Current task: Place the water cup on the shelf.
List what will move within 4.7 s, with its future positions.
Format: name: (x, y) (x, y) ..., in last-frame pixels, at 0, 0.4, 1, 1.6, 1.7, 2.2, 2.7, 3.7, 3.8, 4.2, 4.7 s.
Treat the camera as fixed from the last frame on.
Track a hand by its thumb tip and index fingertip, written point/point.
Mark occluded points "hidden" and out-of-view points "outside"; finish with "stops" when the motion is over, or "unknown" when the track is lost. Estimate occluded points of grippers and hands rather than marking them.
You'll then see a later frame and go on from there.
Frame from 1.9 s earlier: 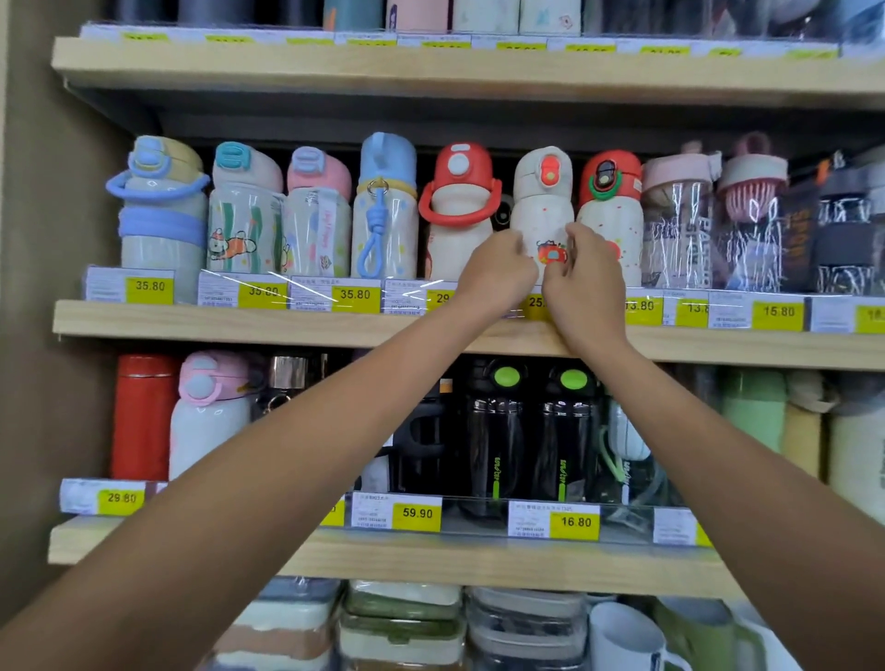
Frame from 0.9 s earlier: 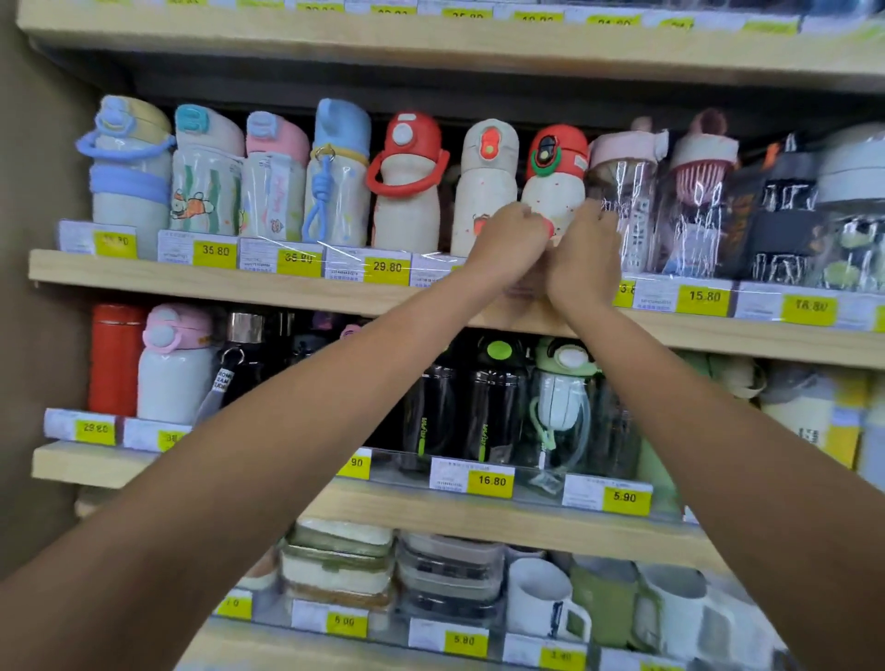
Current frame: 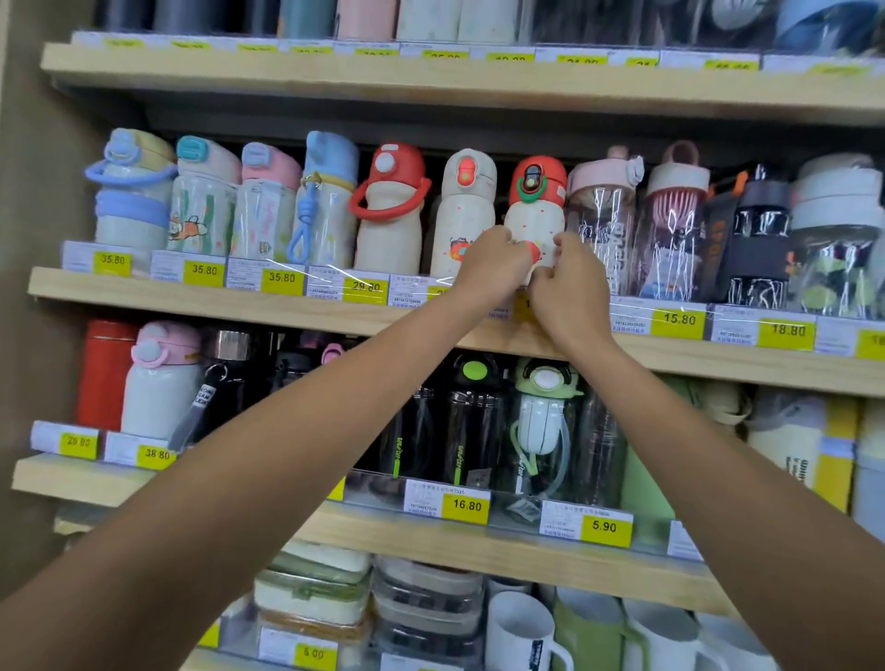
left hand: (527, 254)/(516, 258) (523, 253)/(520, 264) (521, 253)/(508, 249) (562, 249)/(575, 230) (577, 255)/(587, 244) (586, 265)/(588, 267) (585, 272)/(593, 280) (574, 274)/(581, 279) (574, 275)/(584, 275) (626, 255)/(635, 218) (675, 253)/(664, 267)
right hand: (549, 269)/(555, 241) (546, 268)/(551, 238) (550, 271)/(556, 238) (619, 259)/(625, 230) (618, 271)/(622, 246) (613, 271)/(621, 253) (634, 275)/(628, 260) (620, 273)/(615, 243) (622, 272)/(615, 242) (688, 265)/(693, 228) (674, 282)/(665, 258)

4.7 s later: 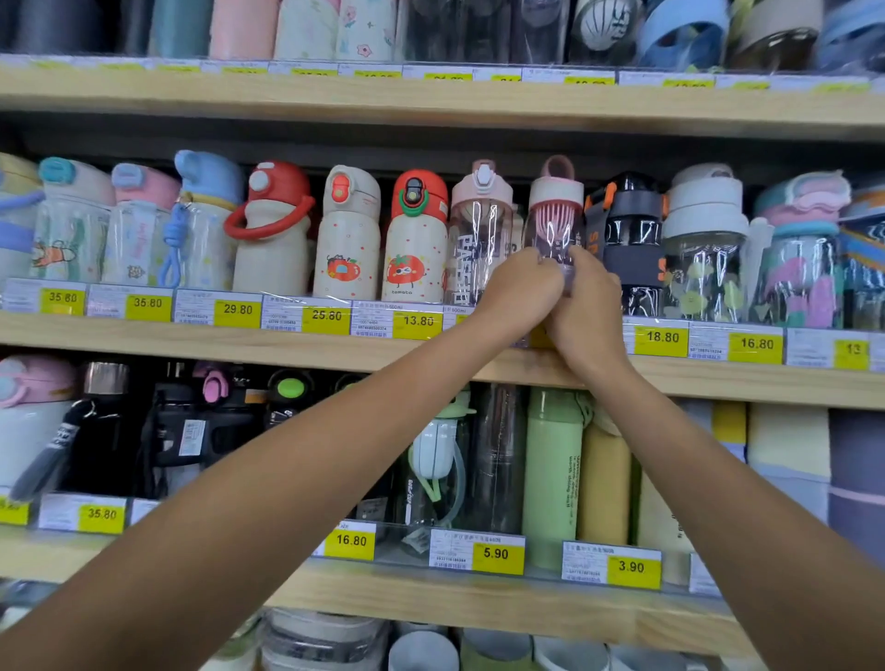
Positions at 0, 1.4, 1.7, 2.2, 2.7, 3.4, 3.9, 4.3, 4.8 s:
left hand: (545, 264)/(542, 279) (536, 237)/(540, 210) (541, 245)/(548, 237) (543, 263)/(566, 253) (544, 271)/(556, 248) (586, 263)/(599, 259) (654, 250)/(658, 275) (640, 243)/(651, 268) (633, 239)/(639, 272)
right hand: (550, 293)/(547, 270) (540, 282)/(580, 248) (542, 281)/(580, 245) (546, 291)/(566, 257) (567, 297)/(562, 267) (627, 291)/(632, 250) (653, 292)/(641, 270) (664, 281)/(652, 255) (662, 272)/(650, 246)

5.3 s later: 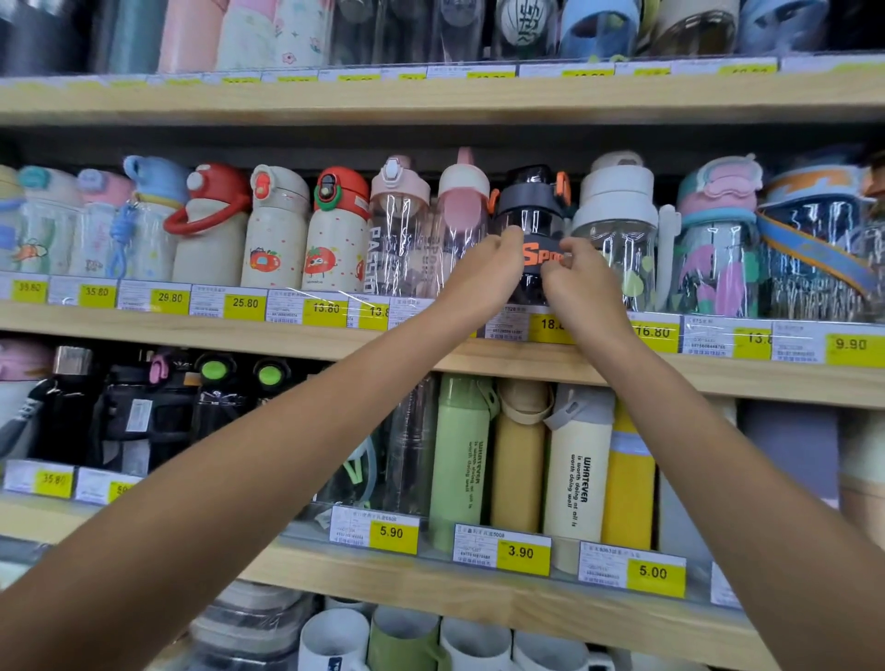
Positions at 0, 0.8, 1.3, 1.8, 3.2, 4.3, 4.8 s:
blue bottle with orange and blue strap: (812, 239) (812, 239) (812, 239) (812, 239) (812, 239) (801, 236) (788, 235)
left hand: (512, 226)/(521, 258) (579, 196)/(531, 169) (576, 195)/(542, 162) (569, 191)/(549, 159) (560, 190)/(537, 154) (755, 228)/(723, 183) (751, 274)/(700, 204)
right hand: (550, 265)/(540, 247) (607, 207)/(637, 173) (593, 206)/(639, 174) (583, 223)/(639, 192) (583, 227)/(631, 194) (825, 225)/(861, 177) (803, 261)/(853, 229)

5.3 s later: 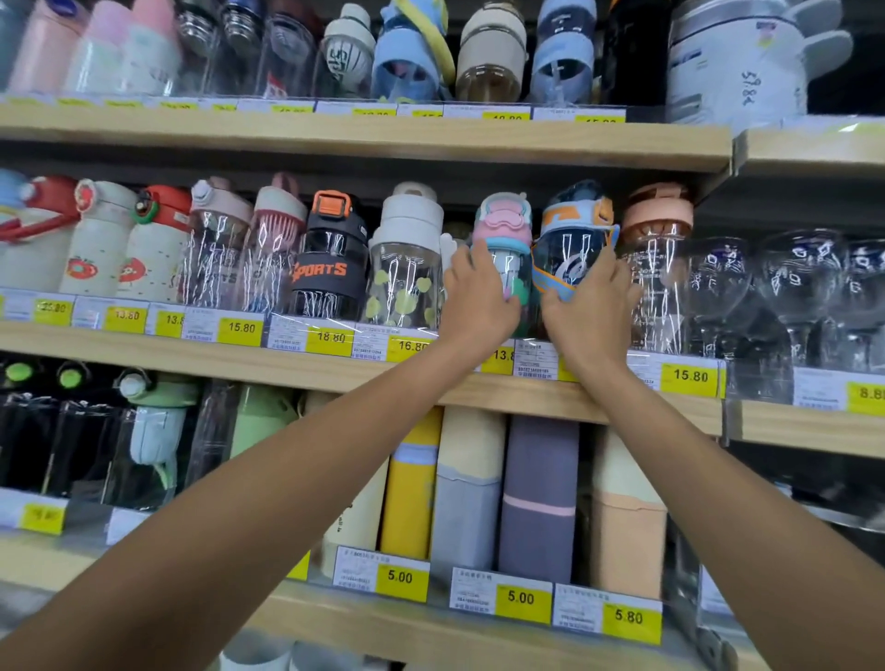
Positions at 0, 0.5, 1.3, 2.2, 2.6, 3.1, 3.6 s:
left hand: (508, 295)/(479, 242) (528, 309)/(484, 244) (523, 307)/(484, 242) (519, 303)/(480, 241) (520, 302)/(480, 240) (520, 305)/(478, 240) (498, 331)/(471, 271)
right hand: (560, 288)/(610, 248) (547, 299)/(599, 260) (533, 304)/(604, 240) (533, 303)/(602, 243) (529, 301)/(593, 246) (536, 310)/(589, 256) (552, 337)/(570, 307)

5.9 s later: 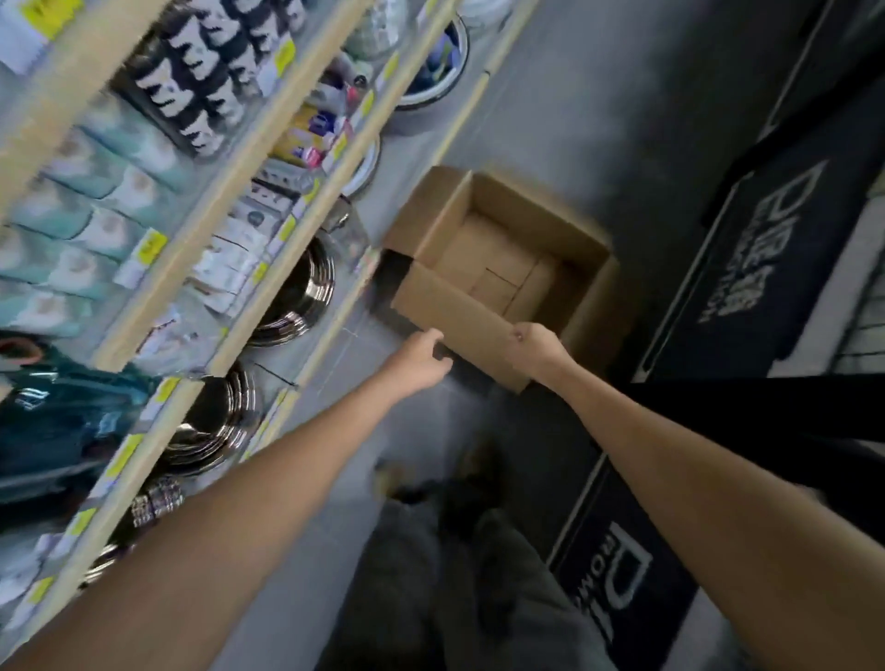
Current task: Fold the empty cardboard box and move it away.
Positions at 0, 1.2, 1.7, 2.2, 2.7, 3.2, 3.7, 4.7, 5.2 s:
empty brown cardboard box: (501, 277) (508, 269) (507, 274) (501, 286) (505, 269) (502, 276) (514, 283) (502, 270) (517, 286)
left hand: (450, 357)/(439, 334) (494, 327)/(497, 317) (498, 322)/(494, 313) (500, 307)/(500, 277) (491, 281)/(475, 272) (511, 256)/(505, 253) (499, 269)/(496, 258) (442, 282)/(437, 280) (464, 261)/(464, 266)
right hand: (506, 337)/(506, 344) (521, 344)/(521, 343) (521, 338)/(524, 339) (528, 323)/(532, 322) (539, 280)/(550, 277) (532, 282)/(548, 267) (526, 292)/(544, 268) (509, 298)/(537, 268) (506, 299)/(523, 267)

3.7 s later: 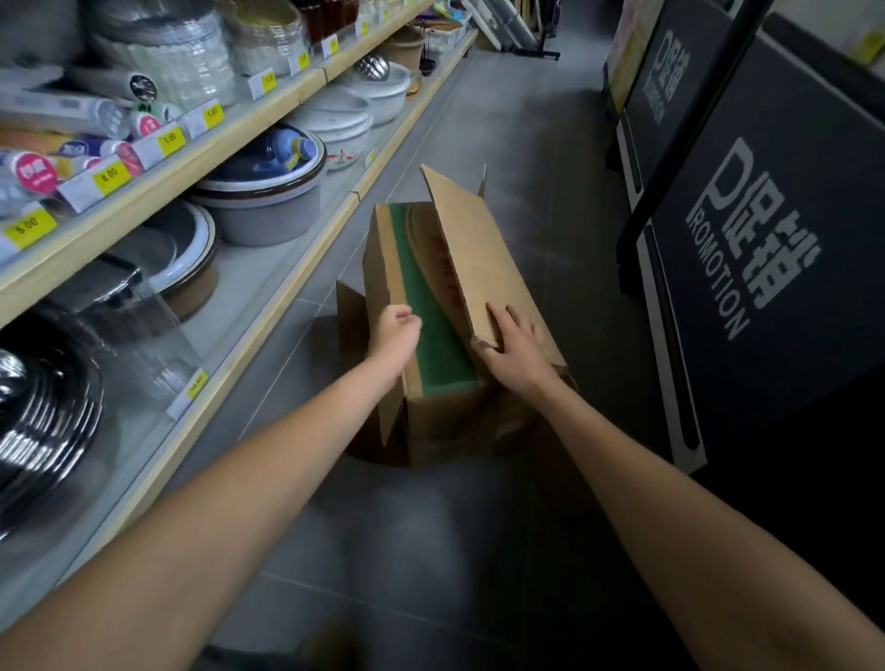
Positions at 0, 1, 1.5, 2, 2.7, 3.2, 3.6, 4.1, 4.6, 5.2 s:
empty brown cardboard box: (449, 336) (424, 335) (456, 327) (528, 344) (447, 356) (420, 370) (432, 382) (464, 385) (479, 381) (480, 384)
left hand: (418, 316)/(410, 307) (328, 382)/(321, 389) (352, 292)/(353, 302) (467, 294)/(438, 279) (419, 370)/(368, 322) (339, 342)/(314, 336) (285, 349)/(283, 371) (408, 405)/(413, 397) (508, 457)/(512, 455) (373, 401)/(359, 373)
right hand: (475, 338)/(491, 298) (449, 370)/(478, 314) (443, 361)/(457, 301) (531, 312)/(535, 263) (510, 314)/(505, 302) (508, 345)/(501, 346) (548, 348)/(554, 367) (491, 352)/(504, 337) (463, 429)/(485, 426) (432, 451)/(448, 424)

